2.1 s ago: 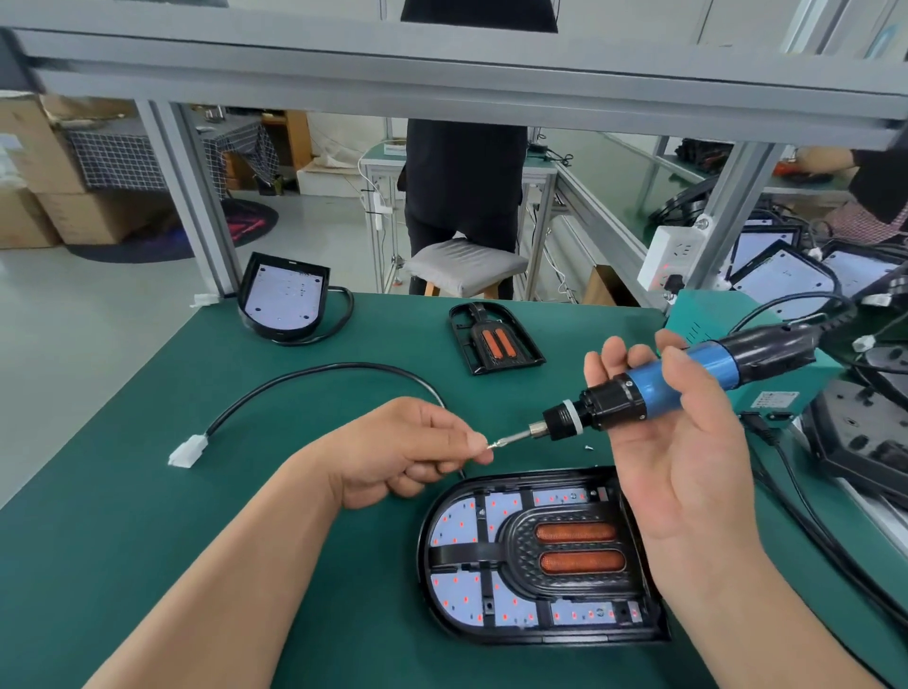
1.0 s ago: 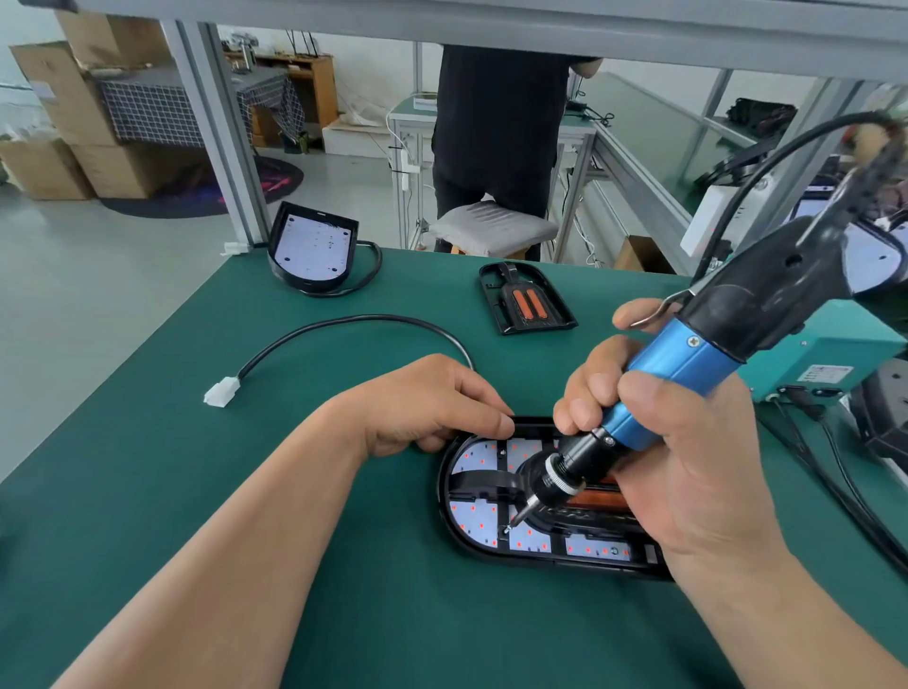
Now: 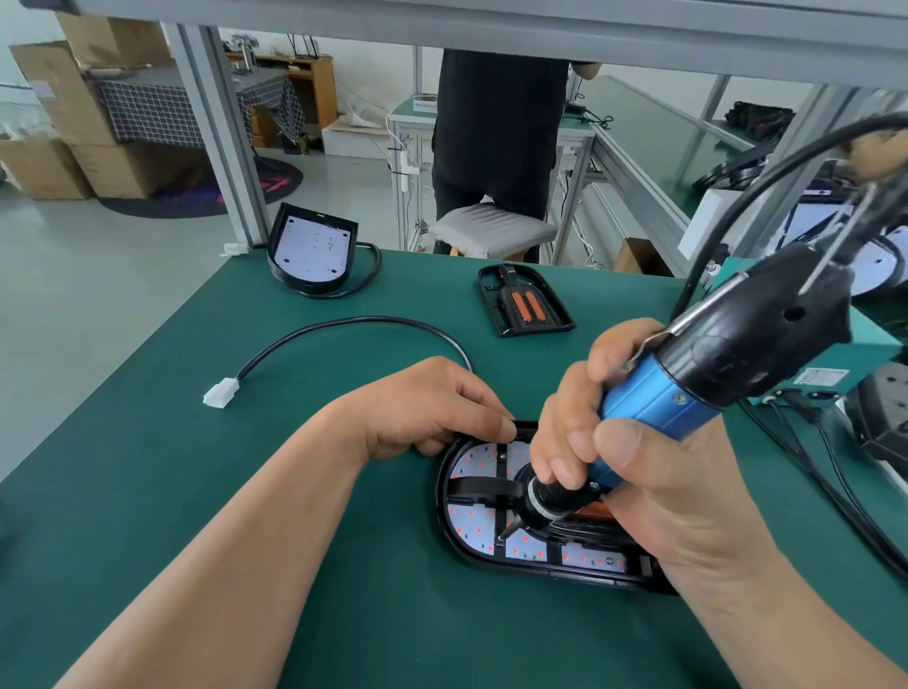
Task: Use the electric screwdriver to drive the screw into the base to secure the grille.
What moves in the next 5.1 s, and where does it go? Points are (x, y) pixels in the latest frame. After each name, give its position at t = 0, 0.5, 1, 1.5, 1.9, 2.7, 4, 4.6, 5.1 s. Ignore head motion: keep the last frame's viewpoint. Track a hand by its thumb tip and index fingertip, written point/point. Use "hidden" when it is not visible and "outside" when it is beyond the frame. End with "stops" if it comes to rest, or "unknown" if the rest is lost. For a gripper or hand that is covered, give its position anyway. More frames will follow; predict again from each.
blue and black electric screwdriver: (657, 403) (718, 366) (713, 368) (714, 365) (716, 363) (713, 354) (703, 355) (699, 347) (692, 344)
assembled lamp with grille and cable: (550, 507) (568, 512) stops
small silver screw: (501, 540) (522, 548) stops
left hand: (505, 438)/(502, 441) (453, 339)/(460, 353) (445, 345)/(445, 343) (488, 383)/(511, 390) (501, 390)/(517, 393) (517, 413)/(530, 410) (523, 411)/(524, 422) (524, 400)/(524, 411) (522, 401)/(527, 409)
right hand: (576, 415)/(580, 365) (711, 324)/(706, 300) (709, 319)/(707, 301) (715, 317)/(717, 300) (717, 321)/(721, 305) (743, 310)/(730, 304) (737, 314)/(727, 301) (714, 318)/(718, 312) (712, 318)/(713, 307)

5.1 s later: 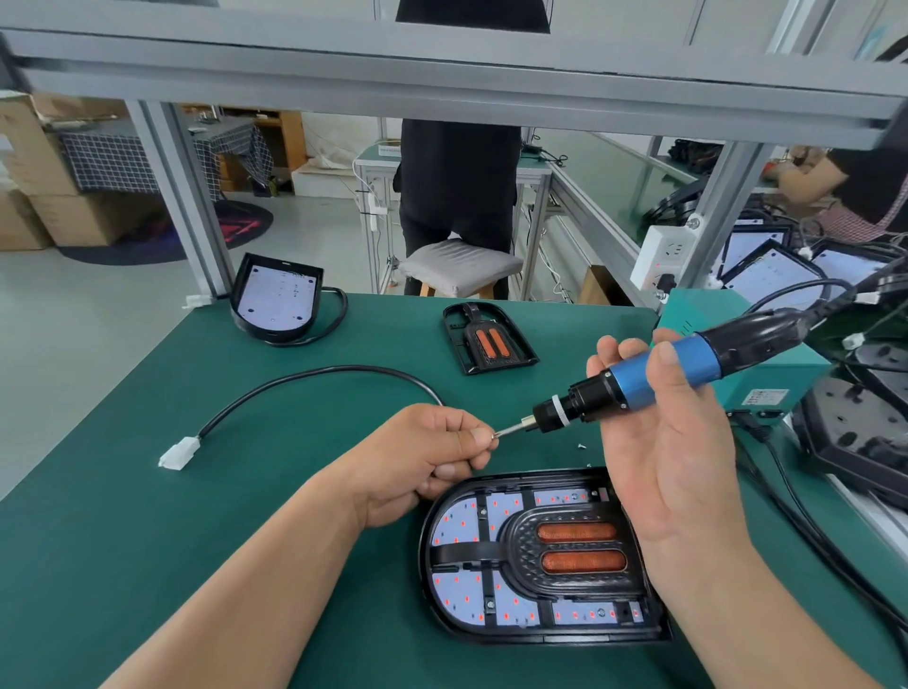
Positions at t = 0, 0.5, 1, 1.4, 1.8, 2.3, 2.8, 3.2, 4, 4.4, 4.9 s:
blue and black electric screwdriver: (638, 378) (630, 376) (629, 377) (630, 383) (632, 385) (632, 386) (633, 387) (656, 385) (708, 384) (710, 389) (715, 389)
assembled lamp with grille and cable: (542, 554) (542, 554) (542, 554) (542, 554) (542, 554) (542, 554) (542, 554) (542, 554) (519, 528) (499, 489) (499, 488)
small silver screw: (495, 436) (490, 425) (487, 416) (490, 414) (491, 413) (492, 407) (493, 404) (503, 397) (565, 422) (576, 507) (578, 513)
left hand: (487, 442)/(491, 449) (483, 430)/(485, 442) (479, 422)/(481, 433) (481, 419)/(485, 432) (484, 419)/(486, 429) (486, 412)/(488, 425) (490, 408)/(495, 421) (490, 413)/(471, 443) (483, 468)/(480, 468) (460, 442)/(455, 445) (458, 439)/(453, 442)
right hand: (653, 354)/(654, 343) (643, 348)/(640, 344) (642, 348)/(635, 359) (647, 351)/(633, 360) (645, 352)/(624, 360) (646, 353)/(623, 363) (648, 354)/(624, 366) (664, 352)/(643, 363) (713, 346)/(687, 358) (714, 346)/(688, 353) (710, 344)/(695, 347)

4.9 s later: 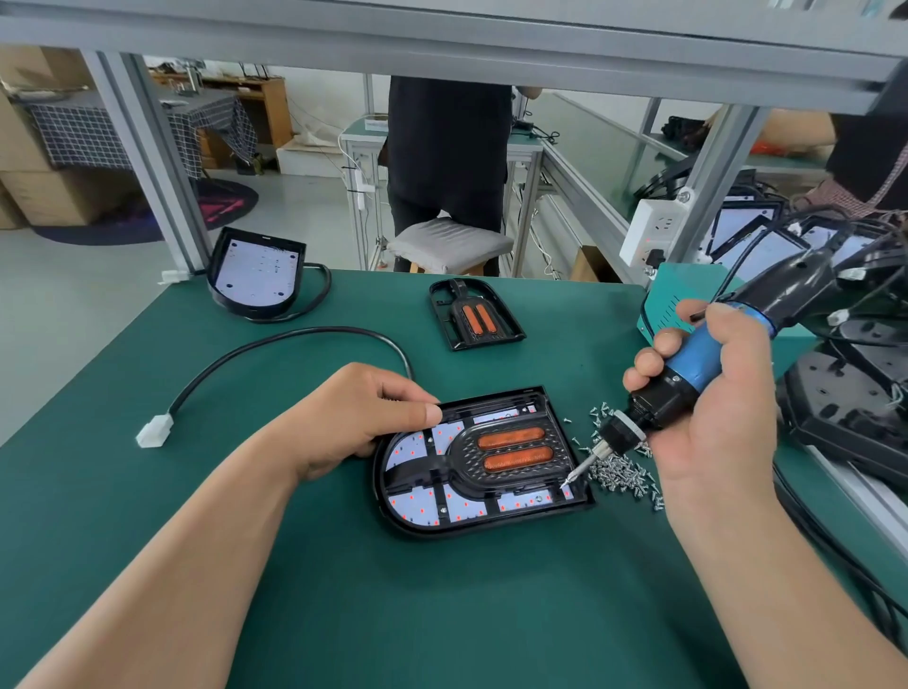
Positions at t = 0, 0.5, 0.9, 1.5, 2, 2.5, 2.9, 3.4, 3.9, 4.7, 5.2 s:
blue and black electric screwdriver: (701, 358) (691, 361) (688, 363) (692, 363) (699, 372) (697, 379) (698, 375) (693, 371) (733, 349) (713, 345) (677, 388)
left hand: (441, 412)/(437, 417) (441, 413)/(439, 416) (442, 414)/(438, 418) (446, 417)/(442, 413) (456, 413)/(436, 425) (455, 412)/(435, 426) (455, 413)/(436, 424) (455, 412)/(433, 426) (461, 409)/(442, 419) (456, 402)/(437, 420) (450, 384)/(386, 417)
right hand: (698, 312)/(682, 316) (687, 314)/(675, 309) (684, 315)/(666, 302) (663, 330)/(651, 307) (666, 355)/(648, 316) (662, 354)/(619, 323) (650, 360)/(644, 335) (635, 369)/(639, 348) (755, 292)/(687, 285) (676, 347)/(692, 356) (647, 403)/(695, 403)

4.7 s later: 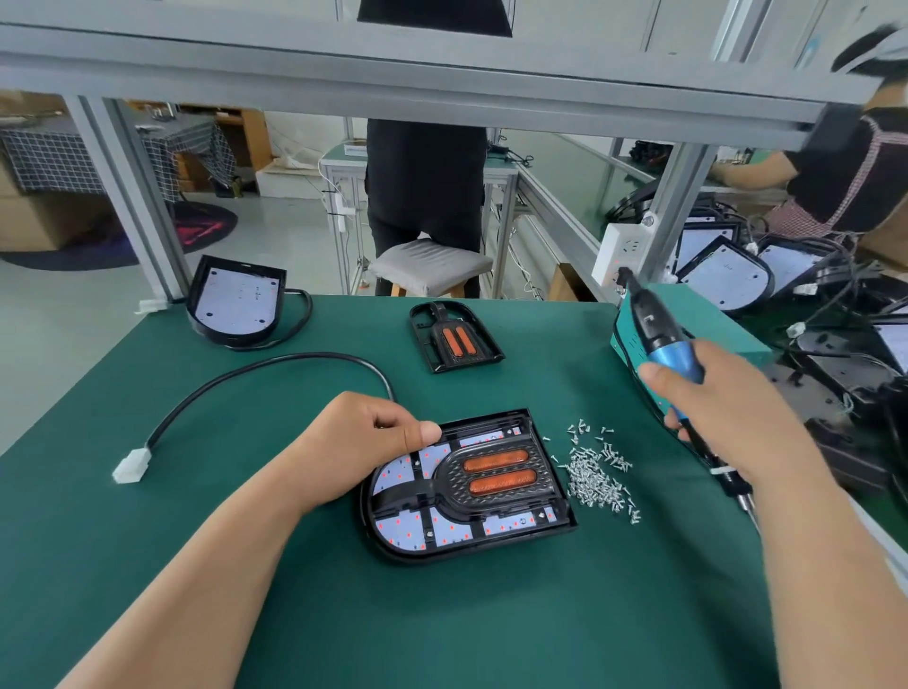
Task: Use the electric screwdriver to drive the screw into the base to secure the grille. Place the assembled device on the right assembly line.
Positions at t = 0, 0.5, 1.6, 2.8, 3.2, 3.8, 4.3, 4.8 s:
blue and black electric screwdriver: (677, 364) (647, 404) (655, 415) stops
assembled lamp with grille and cable: (467, 484) (469, 487) (470, 487) (457, 499) (467, 482) (464, 486) (454, 451) (447, 391)
left hand: (436, 425)/(419, 443) (430, 408)/(368, 443) (207, 374)/(215, 397) (376, 374)/(379, 395) (411, 408)/(427, 439) (417, 388)/(391, 455) (413, 418)/(416, 433) (402, 370)/(415, 380)
right hand: (645, 365)/(660, 373) (621, 419)/(666, 418) (592, 387)/(592, 388) (516, 431)/(491, 394) (517, 412)/(494, 377) (504, 399)/(499, 393) (560, 359)/(521, 385) (456, 473)/(448, 456)

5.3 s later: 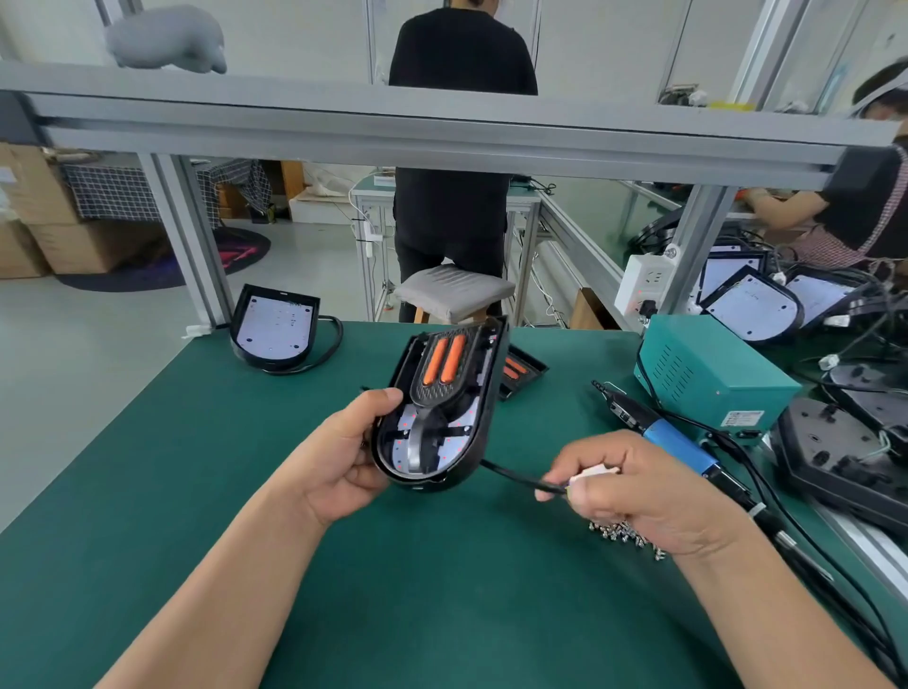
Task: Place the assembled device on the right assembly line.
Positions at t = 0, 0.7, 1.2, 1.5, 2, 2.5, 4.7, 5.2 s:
assembled lamp with grille and cable: (440, 402) (516, 473) (507, 497) (507, 491) (556, 444) (740, 345) hidden hidden
handful of small screws: hidden hidden hidden hidden (375, 438) (376, 452) (393, 446) (385, 434)
left hand: (400, 400)/(415, 417) (472, 446)/(481, 461) (477, 455)/(473, 474) (468, 420)/(475, 466) (395, 414)/(405, 412) (408, 417)/(409, 414) (417, 418)/(427, 416) (402, 406)/(409, 413)
right hand: (568, 493)/(544, 492) (558, 403)/(523, 413) (553, 441)/(522, 427) (553, 442)/(525, 426) (605, 414)/(583, 399) (825, 348)/(809, 336) outside (538, 356)/(531, 345)

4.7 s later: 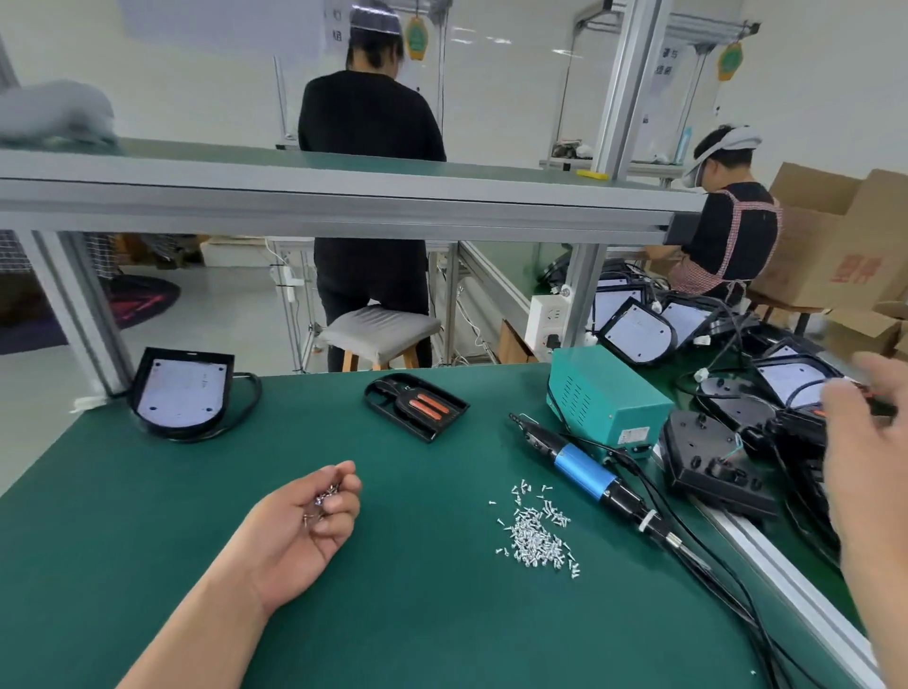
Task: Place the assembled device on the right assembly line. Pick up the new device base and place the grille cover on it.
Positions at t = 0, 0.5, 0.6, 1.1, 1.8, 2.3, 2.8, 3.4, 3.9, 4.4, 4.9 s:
lamp base with white LED board and cable: (183, 393) (183, 393) (183, 393) (183, 393) (236, 420) (316, 493) (319, 511) (319, 512) (320, 512) (331, 537) (370, 559)
black grille cover with orange strips: (416, 405) (416, 405) (416, 405) (416, 405) (416, 405) (416, 405) (416, 405) (399, 397) (409, 402) (414, 414) (402, 481)
handful of small screws: (319, 504) (309, 493) (299, 492) (255, 489) hidden hidden (217, 490) hidden hidden hidden hidden
left hand: (342, 472)/(352, 469) (326, 462)/(333, 468) (312, 454)/(320, 466) (259, 456)/(267, 464) (223, 454)/(235, 468) (210, 454)/(225, 473) (230, 465)/(251, 465) (270, 457)/(274, 483) (280, 478)/(280, 481) (295, 481)/(302, 488) (329, 457)/(294, 504)
right hand: (841, 381)/(847, 370) (454, 400)/(447, 390) (394, 410)/(387, 402) (242, 426)/(232, 396) (259, 469)/(257, 458) (272, 589)/(299, 544) (381, 420)/(390, 425) (406, 418)/(425, 407) (411, 427)/(434, 407) (416, 439)/(436, 407) (444, 528)/(436, 449)

